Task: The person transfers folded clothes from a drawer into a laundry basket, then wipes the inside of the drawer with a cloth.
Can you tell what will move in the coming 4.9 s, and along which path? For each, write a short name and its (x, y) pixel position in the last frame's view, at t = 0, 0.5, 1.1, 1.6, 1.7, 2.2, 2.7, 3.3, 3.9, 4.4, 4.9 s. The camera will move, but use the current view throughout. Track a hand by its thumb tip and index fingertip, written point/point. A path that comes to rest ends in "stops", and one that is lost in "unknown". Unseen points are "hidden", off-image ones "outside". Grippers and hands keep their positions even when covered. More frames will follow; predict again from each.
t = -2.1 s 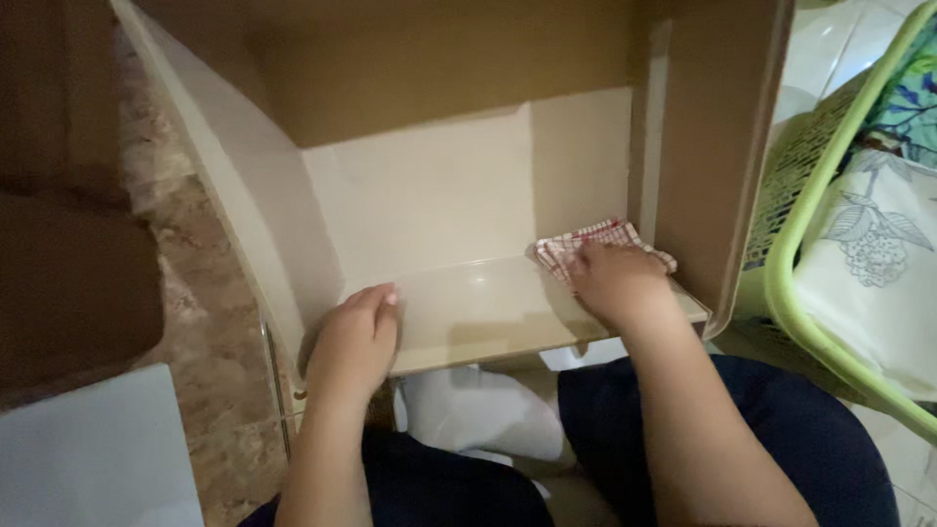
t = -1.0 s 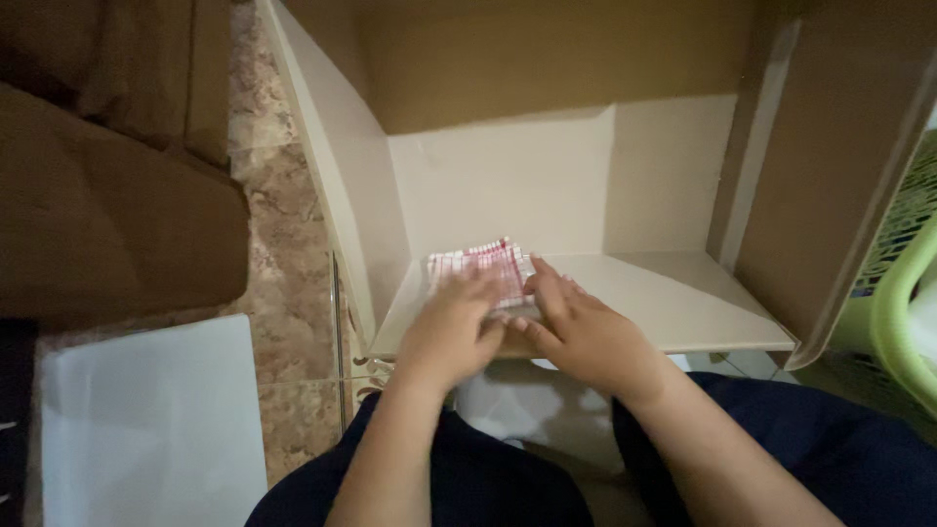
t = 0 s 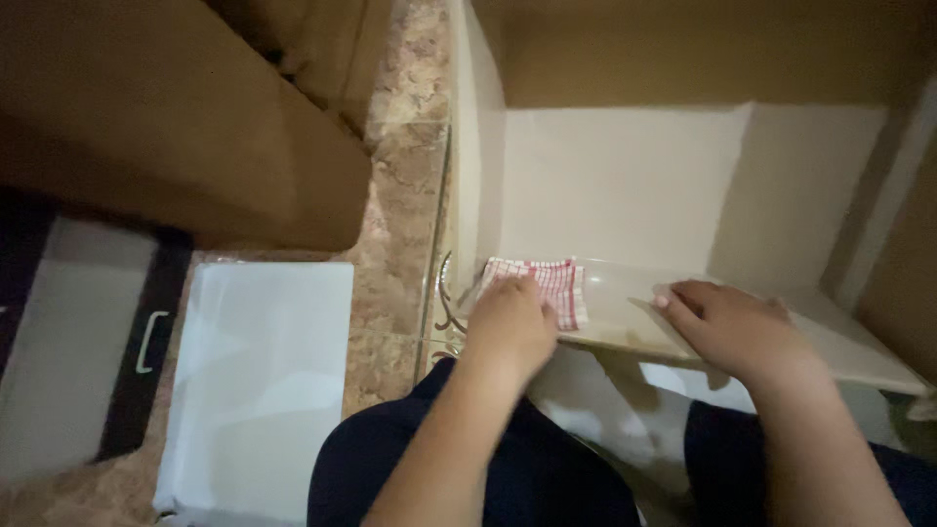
beige plastic drawer: (681, 179) (680, 176) (689, 181) (651, 173) (666, 174) (686, 181) (690, 180) (664, 177) (660, 172) (747, 185) (678, 182)
red and white checkered cloth: (533, 294) (540, 271) (535, 293) (641, 317) (631, 309) (664, 318) (665, 318) (790, 314) (816, 308) (712, 309) (644, 307)
left hand: (547, 305)/(527, 296) (554, 280)/(532, 267) (555, 310)/(534, 282) (649, 343)/(646, 305) (631, 324)/(622, 293) (648, 341)/(664, 320) (570, 303)/(569, 290) (564, 300)/(561, 289) (554, 300)/(554, 287) (595, 300)/(595, 293) (563, 303)/(559, 298)
right hand: (660, 299)/(675, 296) (663, 314)/(683, 297) (668, 311)/(688, 290) (714, 267)/(701, 263) (735, 263)/(721, 258) (715, 280)/(718, 254) (639, 337)/(640, 321) (714, 309)/(721, 300) (735, 294)/(756, 293) (672, 338)/(667, 306) (613, 349)/(611, 313)

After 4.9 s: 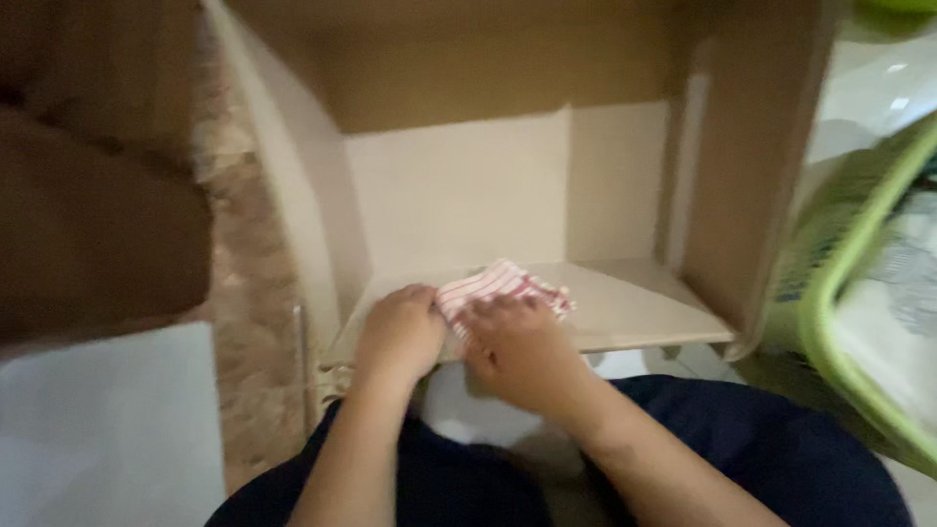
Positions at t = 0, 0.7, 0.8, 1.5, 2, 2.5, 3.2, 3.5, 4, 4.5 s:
beige plastic drawer: (515, 176) (540, 168) (558, 169) (526, 185) (517, 178) (495, 182) (491, 178) (551, 178) (503, 177) (467, 177)
red and white checkered cloth: (501, 297) (531, 296) (532, 299) (518, 314) (612, 289) (658, 271) (654, 275) (538, 304) (598, 283) (627, 269)
left hand: (433, 308)/(432, 303) (458, 299)/(457, 292) (462, 300)/(460, 294) (437, 312)/(439, 296) (446, 306)/(445, 294) (432, 307)/(431, 293) (430, 306)/(431, 293) (464, 297)/(464, 287) (440, 299)/(438, 291) (411, 301)/(410, 303)
right hand: (479, 343)/(474, 309) (492, 345)/(501, 309) (485, 355)/(493, 316) (477, 355)/(476, 334) (550, 304)/(556, 286) (579, 255)/(593, 265) (577, 268)/(593, 271) (491, 340)/(496, 306) (541, 292)/(547, 282) (567, 281)/(571, 276)

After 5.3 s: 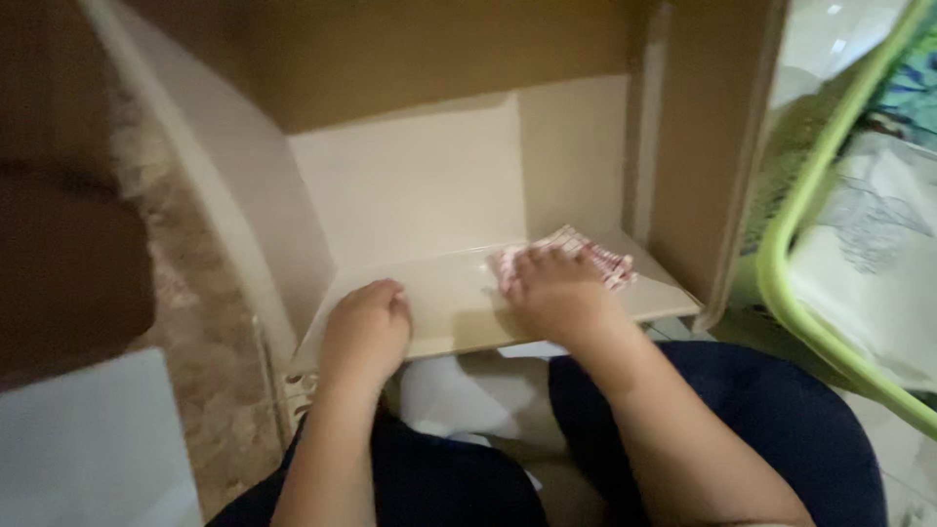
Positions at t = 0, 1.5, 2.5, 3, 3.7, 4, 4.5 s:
beige plastic drawer: (457, 161) (533, 163) (410, 168) (485, 163) (471, 165) (434, 161) (450, 162)
red and white checkered cloth: (564, 263) (499, 289) (576, 247) (555, 259) (533, 267) (490, 269) (612, 245)
left hand: (402, 298)/(401, 291) (432, 287)/(437, 276) (371, 299)/(371, 297) (421, 289)/(419, 287) (405, 291)/(401, 289) (375, 291)/(372, 288) (399, 291)/(398, 286)
right hand: (508, 288)/(513, 259) (461, 336)/(457, 292) (506, 259)/(525, 247) (511, 286)/(519, 266) (489, 295)/(497, 276) (453, 309)/(456, 291) (540, 249)/(551, 254)

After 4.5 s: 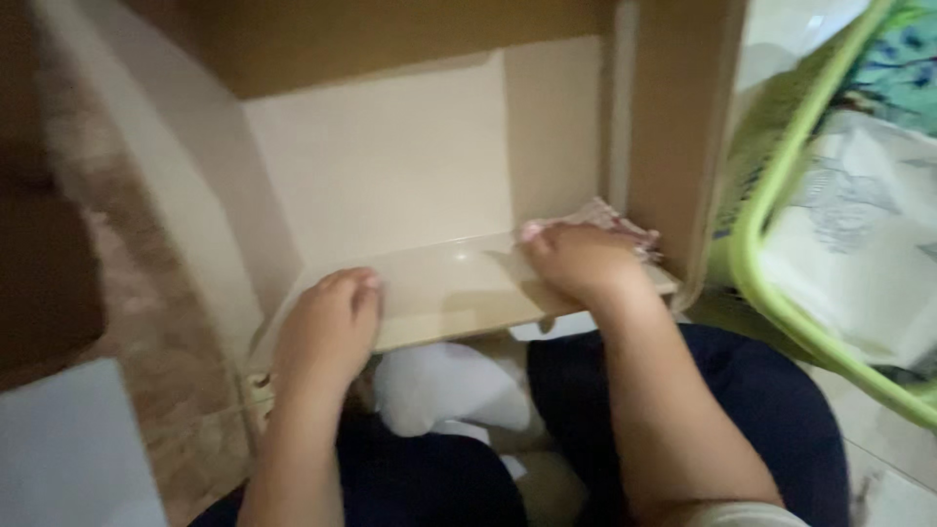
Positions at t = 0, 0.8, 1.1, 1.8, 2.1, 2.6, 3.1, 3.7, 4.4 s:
beige plastic drawer: (427, 143) (390, 155) (460, 161) (465, 141) (465, 167) (470, 172) (465, 176) (485, 165) (624, 367)
red and white checkered cloth: (594, 234) (511, 241) (469, 260) (509, 269) (459, 300) hidden hidden hidden (644, 346)
left hand: (373, 282)/(372, 277) (355, 297)/(330, 281) (389, 291)/(372, 276) (407, 270)/(396, 295) (395, 266)/(385, 292) (576, 453)/(530, 440) (541, 440)/(515, 433) (489, 409)/(452, 398) outside
right hand: (521, 238)/(531, 243) (453, 273)/(468, 243) (436, 305)/(435, 268) (444, 330)/(449, 271) (438, 337)/(464, 300) (441, 315)/(478, 278) (438, 297)/(483, 259) (433, 317)/(480, 277) (624, 364)/(620, 335)

